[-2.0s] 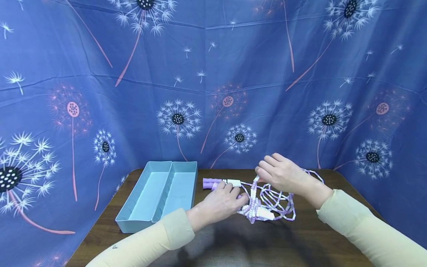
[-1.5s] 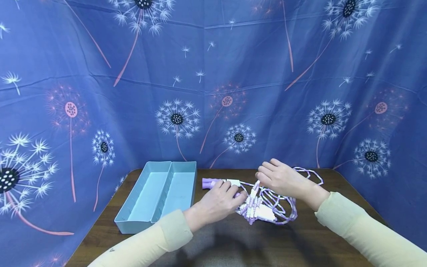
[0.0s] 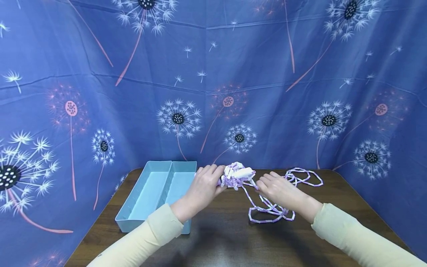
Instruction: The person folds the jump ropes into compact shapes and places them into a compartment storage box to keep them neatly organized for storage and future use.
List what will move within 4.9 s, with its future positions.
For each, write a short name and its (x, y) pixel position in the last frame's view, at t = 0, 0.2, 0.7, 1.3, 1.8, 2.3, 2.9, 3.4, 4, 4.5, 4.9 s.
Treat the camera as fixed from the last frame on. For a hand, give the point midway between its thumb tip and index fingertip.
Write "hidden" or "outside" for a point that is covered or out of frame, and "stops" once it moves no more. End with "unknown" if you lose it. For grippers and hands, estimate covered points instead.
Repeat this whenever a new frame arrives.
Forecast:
purple and white beaded jump rope: (234, 175) (233, 174) (227, 163) (215, 155) (215, 157) (220, 161) (230, 169) (240, 180) (252, 196) (260, 208) (262, 210)
left hand: (230, 178) (229, 177) (222, 171) (213, 164) (210, 165) (214, 167) (219, 168) (227, 176) (239, 188) (247, 196) (249, 196)
right hand: (264, 190) (263, 193) (263, 194) (257, 205) (254, 206) (251, 205) (253, 194) (260, 177) (255, 162) (262, 158) (265, 162)

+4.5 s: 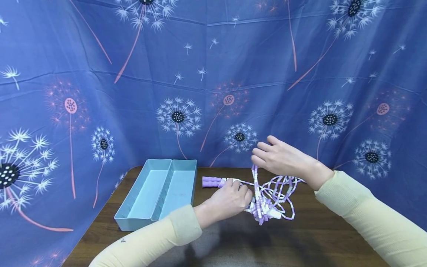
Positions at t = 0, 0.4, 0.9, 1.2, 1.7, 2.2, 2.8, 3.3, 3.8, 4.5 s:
purple and white beaded jump rope: (261, 208) (263, 210) (259, 201) (255, 192) (253, 195) (250, 192) (241, 180) (235, 166) (230, 162) (229, 166)
left hand: (247, 196) (250, 197) (249, 193) (246, 191) (246, 193) (244, 189) (236, 181) (228, 176) (223, 174) (222, 175)
right hand: (264, 158) (266, 162) (266, 171) (265, 175) (267, 175) (273, 180) (270, 175) (266, 184) (258, 193) (252, 193)

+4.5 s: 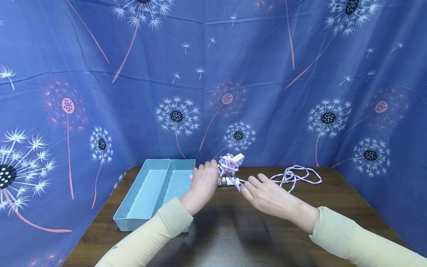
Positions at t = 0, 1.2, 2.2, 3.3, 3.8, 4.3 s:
purple and white beaded jump rope: (228, 165) (238, 181) (253, 199) (251, 192) (251, 190) (243, 174)
left hand: (221, 175) (225, 180) (240, 192) (242, 189) (245, 189) (239, 183)
right hand: (251, 192) (259, 176) (267, 174) (271, 174) (266, 181) (261, 180)

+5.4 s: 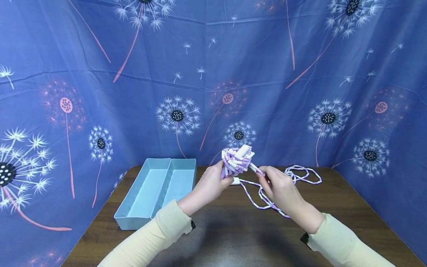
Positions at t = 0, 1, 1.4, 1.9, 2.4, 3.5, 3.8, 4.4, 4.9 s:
purple and white beaded jump rope: (235, 161) (240, 168) (242, 169) (241, 169) (241, 166) (240, 173) (239, 173) (239, 170) (240, 167)
right hand: (263, 175) (259, 179) (256, 183) (254, 181) (256, 177) (254, 182) (252, 183) (254, 179) (254, 179)

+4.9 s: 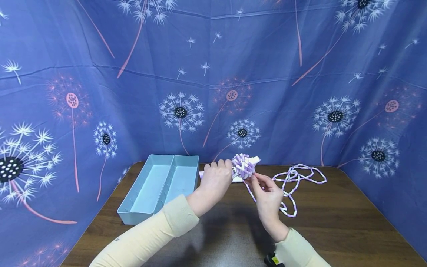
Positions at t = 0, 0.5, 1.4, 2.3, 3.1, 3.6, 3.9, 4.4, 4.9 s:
purple and white beaded jump rope: (242, 166) (244, 168) (246, 171) (227, 162) (201, 160) (183, 163) (175, 167) (164, 174) (158, 177)
left hand: (230, 170) (230, 170) (235, 177) (214, 169) (184, 168) (169, 173) (162, 176) (152, 183) (147, 186)
right hand: (256, 178) (255, 180) (260, 186) (269, 180) (249, 171) (241, 172) (237, 175) (233, 177) (233, 180)

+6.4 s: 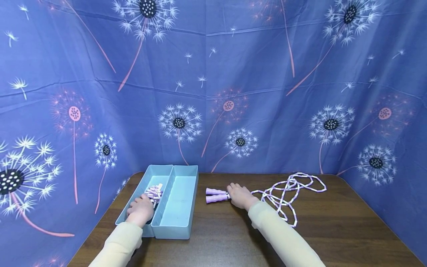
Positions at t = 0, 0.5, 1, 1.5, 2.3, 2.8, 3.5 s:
left hand: (146, 205) (146, 204) (157, 187) (184, 179) (222, 179) (225, 179) (226, 181)
right hand: (235, 197) (237, 195) (238, 190) (239, 182) (237, 176) (236, 178) (236, 184)

